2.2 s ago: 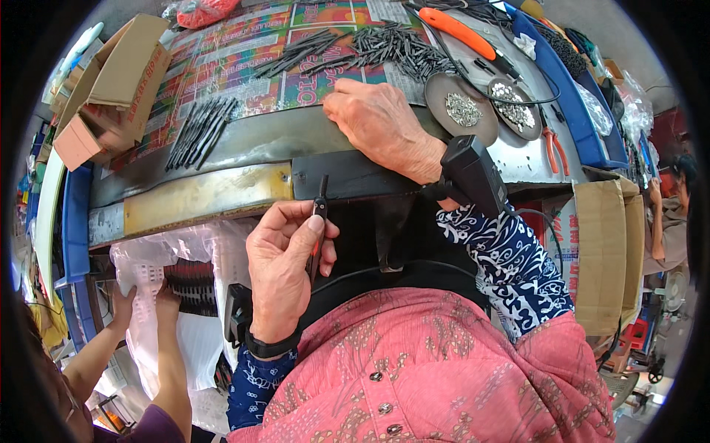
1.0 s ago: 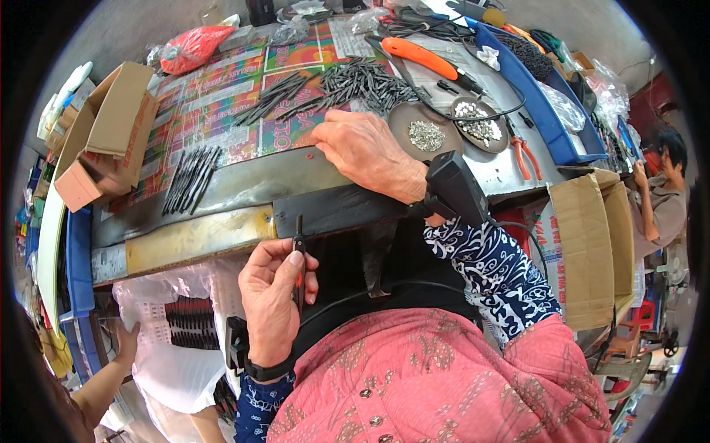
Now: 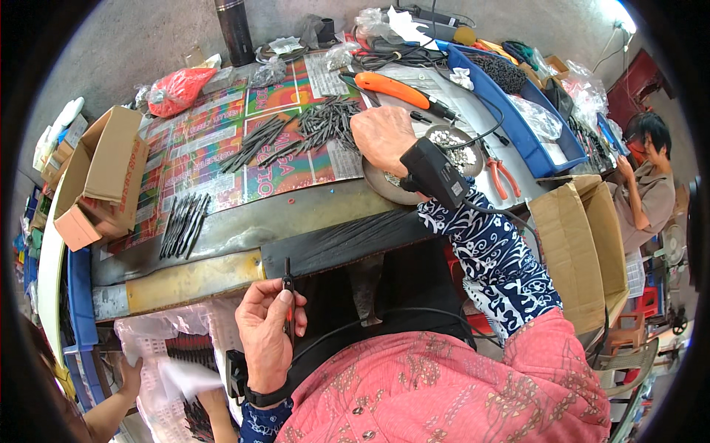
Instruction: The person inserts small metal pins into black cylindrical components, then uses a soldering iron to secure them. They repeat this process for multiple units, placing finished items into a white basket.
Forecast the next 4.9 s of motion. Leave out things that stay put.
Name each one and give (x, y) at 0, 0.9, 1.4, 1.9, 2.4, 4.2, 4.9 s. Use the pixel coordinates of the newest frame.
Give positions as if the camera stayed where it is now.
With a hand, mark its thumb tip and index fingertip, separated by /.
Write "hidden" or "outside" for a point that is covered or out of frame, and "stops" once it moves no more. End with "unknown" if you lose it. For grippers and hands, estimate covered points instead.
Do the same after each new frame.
black drawing compass with red accent: (290, 301) (290, 302) (291, 302) (289, 301) (293, 305) (310, 293) (312, 290)
orange and black electric screwdriver: (402, 93) (395, 86) (397, 65) (451, 54) (449, 85) (358, 226) (331, 231)
right hand: (364, 136)/(367, 138) (403, 88)/(404, 85) (404, 75)/(409, 65) (459, 17)/(428, 44) (485, 29)/(419, 52) (276, 278)/(289, 179) (256, 271)/(286, 212)

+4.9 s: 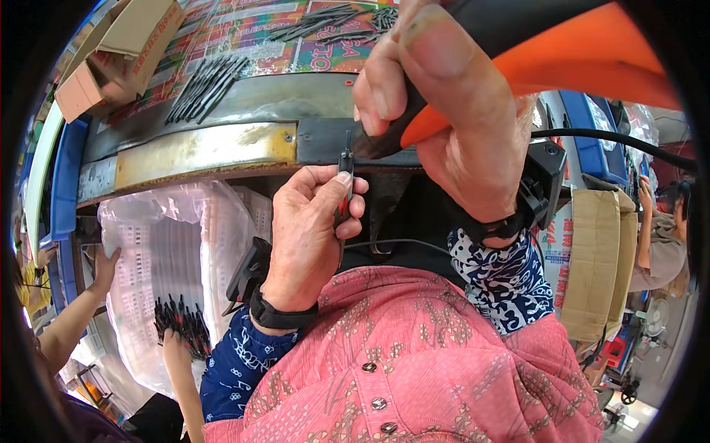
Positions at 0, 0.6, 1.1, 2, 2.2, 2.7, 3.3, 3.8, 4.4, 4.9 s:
black drawing compass with red accent: (345, 188) (346, 187) (346, 189) (347, 187) (348, 187) (348, 186) (347, 187) (347, 182) (345, 181) (285, 160)
orange and black electric screwdriver: (532, 61) (523, 66) (476, 30) (483, 42) (500, 44) (466, 43) (455, 43) (404, 17) (488, 40) (594, 55)
left hand: (345, 173)/(350, 172) (347, 173)/(351, 174) (347, 174)/(348, 175) (350, 173)/(347, 174) (348, 173)/(347, 173) (349, 173)/(348, 173) (349, 172)/(347, 173) (348, 171)/(345, 173) (350, 172)/(348, 170) (287, 152)/(288, 135)
right hand: (372, 68)/(413, 39) (365, 69)/(401, 14) (331, 101)/(380, 13) (337, 40)/(375, 17) (322, 27)/outside (320, 36)/(373, 10) (310, 27)/(365, 1) (266, 79)/(303, 66) outside (520, 17)/(482, 7)

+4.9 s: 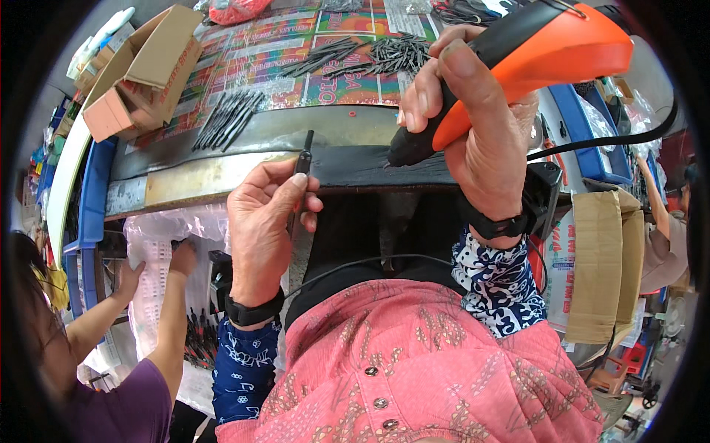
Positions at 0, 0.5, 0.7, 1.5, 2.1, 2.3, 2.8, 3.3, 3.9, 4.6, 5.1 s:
black drawing compass with red accent: (300, 184) (314, 190) (326, 193) (333, 206) (335, 215) (327, 215) (320, 198) (316, 202) (313, 197) (302, 204) (308, 206)
orange and black electric screwdriver: (510, 69) (466, 61) (456, 94) (519, 57) (463, 13) (447, 26) (441, 30) (441, 38) stops
left hand: (301, 176)/(302, 162) (321, 179)/(321, 161) (348, 196)/(346, 176) (359, 211)/(358, 215) (337, 209)/(343, 201) (328, 206)/(330, 203) (317, 194)/(322, 187) (313, 198)/(316, 193) (309, 193)/(314, 188) (298, 197)/(301, 184) (307, 201)/(310, 187)
right hand: (462, 49)/(439, 44) (424, 47)/(414, 41) (429, 52)/(412, 59) (497, 18)/(476, 24) (461, 34)/(456, 11) (449, 46)/(441, 23) (449, 47)/(453, 32) (438, 66)/(426, 47) (372, 118)/(364, 106) (361, 111)/(362, 109) (355, 132)/(355, 122)

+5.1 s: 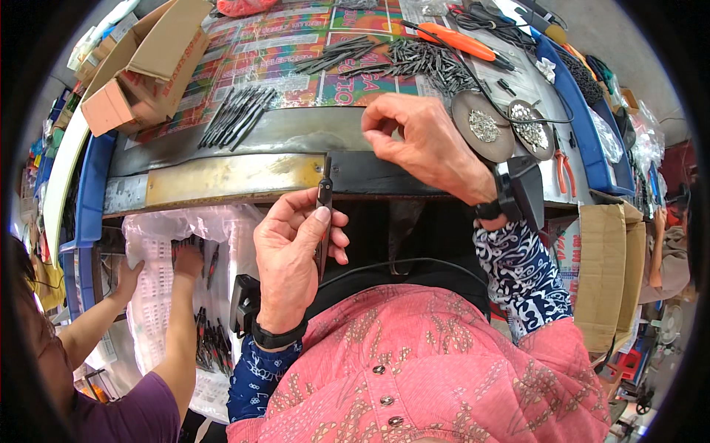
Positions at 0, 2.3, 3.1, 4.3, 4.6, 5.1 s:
black drawing compass with red accent: (324, 213) (345, 218) (344, 214) (346, 214) (341, 212) (347, 217)
small red ring: hidden (361, 171) (359, 177) (357, 172) (356, 171) (355, 185)
left hand: (323, 208)/(325, 192) (344, 225)/(345, 203) (339, 227)/(338, 198) (345, 230)/(340, 202) (344, 224)/(338, 196) (348, 229)/(345, 202)
right hand: (374, 136)/(375, 125) (370, 169)/(363, 169) (371, 182)/(366, 173) (363, 174)/(362, 178) (370, 169)/(359, 168) (365, 172)/(363, 179)

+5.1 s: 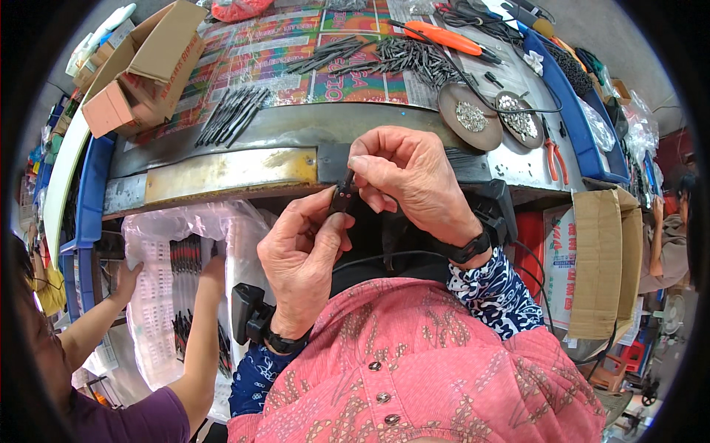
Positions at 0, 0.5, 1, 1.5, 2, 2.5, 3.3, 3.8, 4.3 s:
black drawing compass with red accent: (338, 205) (336, 208) (344, 215) (346, 218) (331, 206) (335, 211) (334, 214) (346, 217) (333, 221)
small red ring: (344, 172) (344, 185) (346, 182) (347, 180) (310, 164) (313, 167) (311, 176) (322, 178) (313, 186)
left hand: (340, 217)/(336, 191) (337, 218)/(333, 194) (343, 223)/(343, 205) (346, 223)/(350, 213) (329, 208)/(331, 196) (331, 215)/(338, 196) (337, 221)/(333, 204) (344, 228)/(353, 211) (332, 239)/(332, 229)
right hand: (353, 160)/(352, 167) (359, 168)/(352, 168) (349, 181)/(344, 184) (357, 177)/(357, 178) (351, 240)/(358, 246) (353, 243)/(361, 252) (356, 246)/(365, 250) (364, 247)/(371, 253) (358, 249)/(359, 250)

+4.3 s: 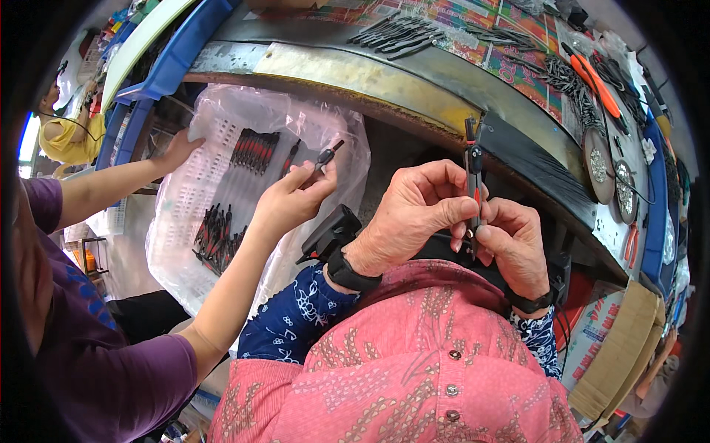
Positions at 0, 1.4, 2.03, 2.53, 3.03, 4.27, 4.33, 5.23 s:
black drawing compass with red accent: (473, 186) (456, 184) (455, 184) (454, 182) (433, 178) (308, 201) (310, 205) hidden
small red ring: (470, 143) (457, 146) (456, 146) (455, 145) (435, 135) hidden hidden hidden
left hand: (472, 203)/(472, 194) (454, 197)/(455, 188) (453, 198)/(455, 188) (453, 197)/(456, 189) (434, 180)/(442, 177) (293, 178)/(299, 164) (289, 182)/(295, 165) (354, 187)/(364, 177)
right hand: (478, 226)/(476, 227) (460, 211)/(460, 215) stops

